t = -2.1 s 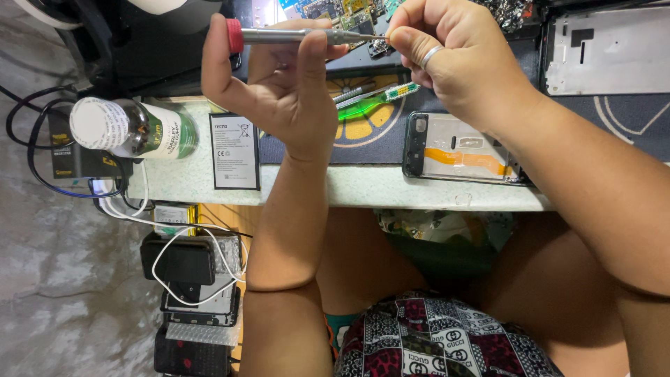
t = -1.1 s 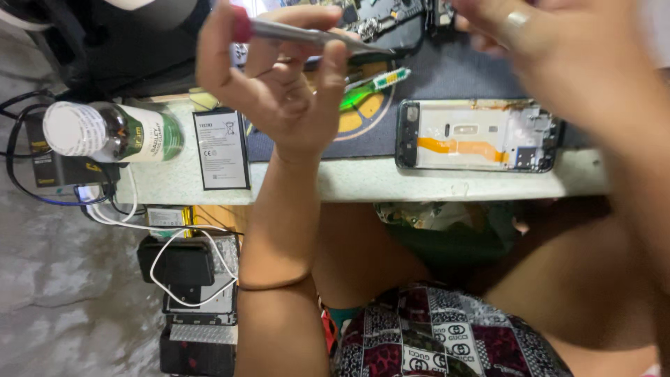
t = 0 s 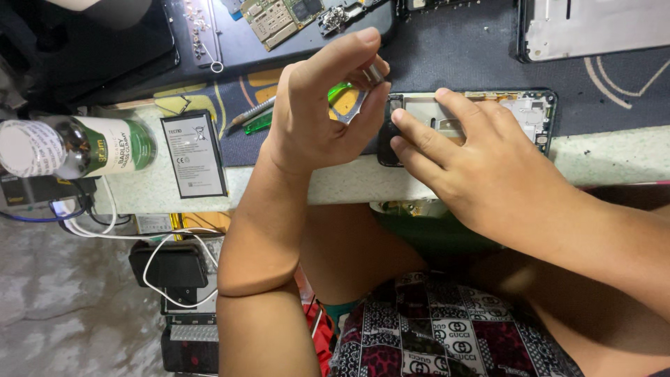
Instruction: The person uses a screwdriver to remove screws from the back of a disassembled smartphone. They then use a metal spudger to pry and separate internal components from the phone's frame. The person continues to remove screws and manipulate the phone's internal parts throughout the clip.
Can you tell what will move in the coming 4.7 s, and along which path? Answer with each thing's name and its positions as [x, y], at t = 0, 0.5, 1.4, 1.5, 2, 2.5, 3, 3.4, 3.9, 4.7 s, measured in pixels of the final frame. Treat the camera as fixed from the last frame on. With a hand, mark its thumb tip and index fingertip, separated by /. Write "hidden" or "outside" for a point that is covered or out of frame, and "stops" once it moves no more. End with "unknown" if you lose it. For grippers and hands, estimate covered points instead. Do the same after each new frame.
silver precision screwdriver with red cap: [373, 72] [379, 75] [387, 69] [383, 70] [393, 75] [384, 71] [390, 69] [403, 79] [389, 83] [249, 38]
left hand: [385, 82]/[362, 34] [391, 81]/[368, 46] [404, 80]/[391, 29] [402, 80]/[390, 25] [405, 80]/[404, 34] [423, 69]/[385, 28] [416, 71]/[399, 22] [414, 77]/[418, 40] [401, 83]/[393, 51] [274, 33]/[196, 6]
right hand: [442, 173]/[403, 139] [440, 174]/[403, 141] [438, 175]/[402, 143] [437, 174]/[403, 142] [436, 173]/[401, 141] [440, 174]/[395, 151] [437, 175]/[396, 151] [438, 174]/[399, 151] [441, 174]/[398, 151] [425, 178]/[395, 155]

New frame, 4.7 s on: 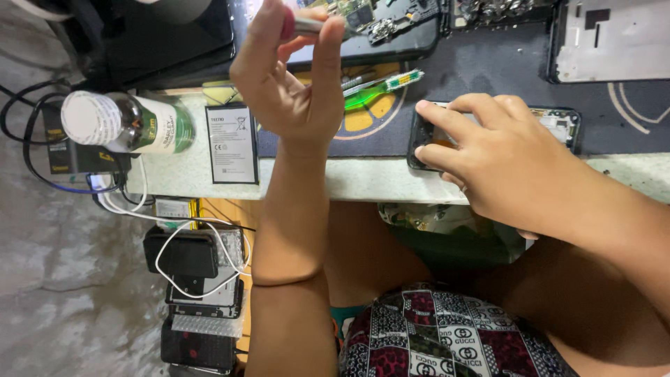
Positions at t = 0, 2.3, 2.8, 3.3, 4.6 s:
left hand: [333, 25]/outside [332, 17]/outside [326, 18]/[296, 15] [322, 26]/[293, 26] [325, 28]/[286, 20]
right hand: [452, 177]/[425, 153] [468, 47]/[458, 37] [417, 107]/[419, 106] [423, 104]/[414, 108] [409, 112]/[408, 112]

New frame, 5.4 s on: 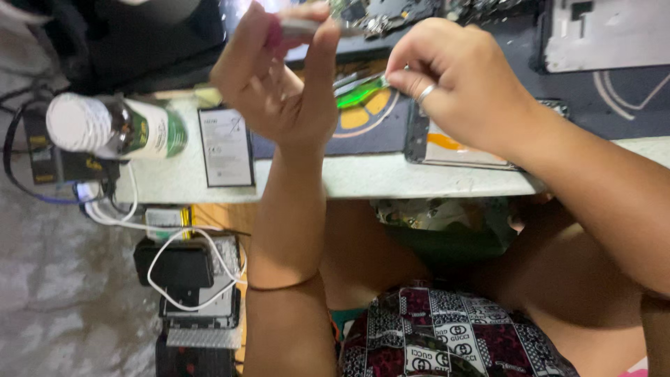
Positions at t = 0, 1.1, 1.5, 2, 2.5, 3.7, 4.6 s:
silver precision screwdriver with red cap: [309, 29] [356, 57] [352, 53] [361, 50] [404, 45] [417, 55] [425, 61]
tiny metal screw: [386, 75] [414, 35] [414, 34] [422, 62] [430, 91] [438, 94] hidden
left hand: [330, 27]/[287, 14] [372, 69]/[289, 65] [379, 55]/[282, 56] [384, 63]/[310, 25] [419, 65]/[383, 4] [428, 69]/[406, 10] [431, 77]/[423, 25]
right hand: [392, 81]/[403, 78] [428, 24]/[420, 37] [433, 22]/[420, 32] [461, 45]/[458, 42] [469, 184]/[432, 129] [473, 181]/[431, 134] [461, 177]/[428, 132]

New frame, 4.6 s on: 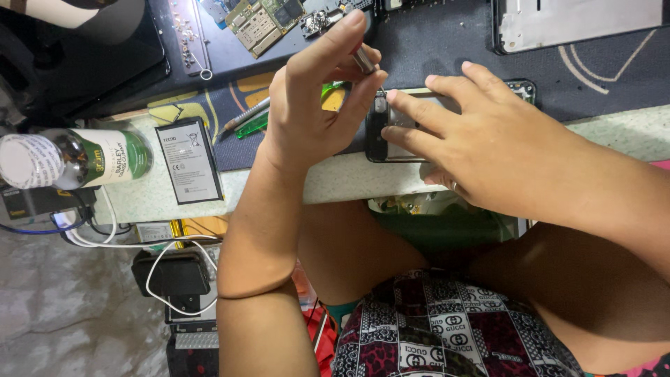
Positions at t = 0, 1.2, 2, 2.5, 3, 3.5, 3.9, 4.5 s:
silver precision screwdriver with red cap: [363, 60] [382, 65] [380, 61] [388, 61] [394, 64] [392, 68] [388, 69] [343, 48]
left hand: [379, 73]/[346, 25] [393, 70]/[388, 29] [394, 74]/[390, 25] [392, 71]/[396, 20] [394, 65]/[400, 27] [391, 72]/[401, 30] [397, 81]/[399, 29] [374, 61]/[326, 4]

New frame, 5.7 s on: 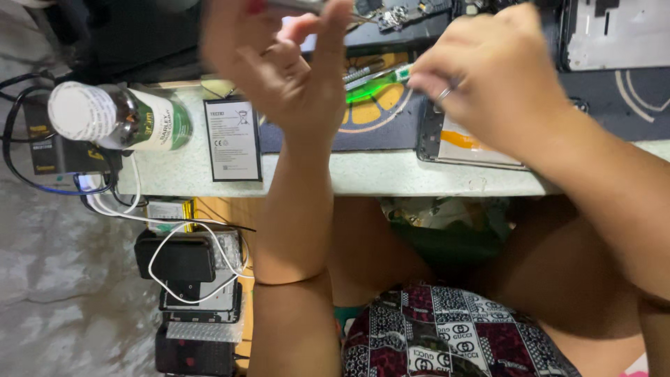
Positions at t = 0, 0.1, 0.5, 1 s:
silver precision screwdriver with red cap: [304, 5] [325, 6] [358, 3] outside
left hand: [341, 16]/outside [350, 14]/outside [379, 5]/outside outside
right hand: [416, 85]/[428, 81] [426, 70]/[430, 62] [410, 32]/[408, 15] [418, 22]/[414, 26]

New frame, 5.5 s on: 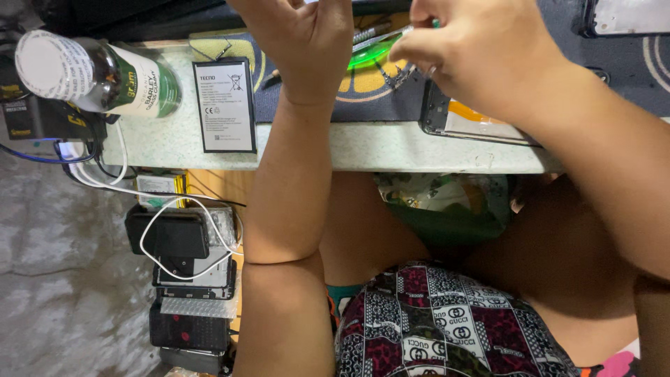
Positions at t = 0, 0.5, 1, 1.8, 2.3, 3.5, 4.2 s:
silver precision screwdriver with red cap: hidden hidden outside outside outside outside [457, 16]
tiny metal screw: hidden hidden hidden outside outside [450, 4] hidden
right hand: [419, 60]/[408, 57] [412, 70]/[405, 64] [418, 20]/[421, 20] outside outside outside/[502, 4] [506, 135]/[477, 102]

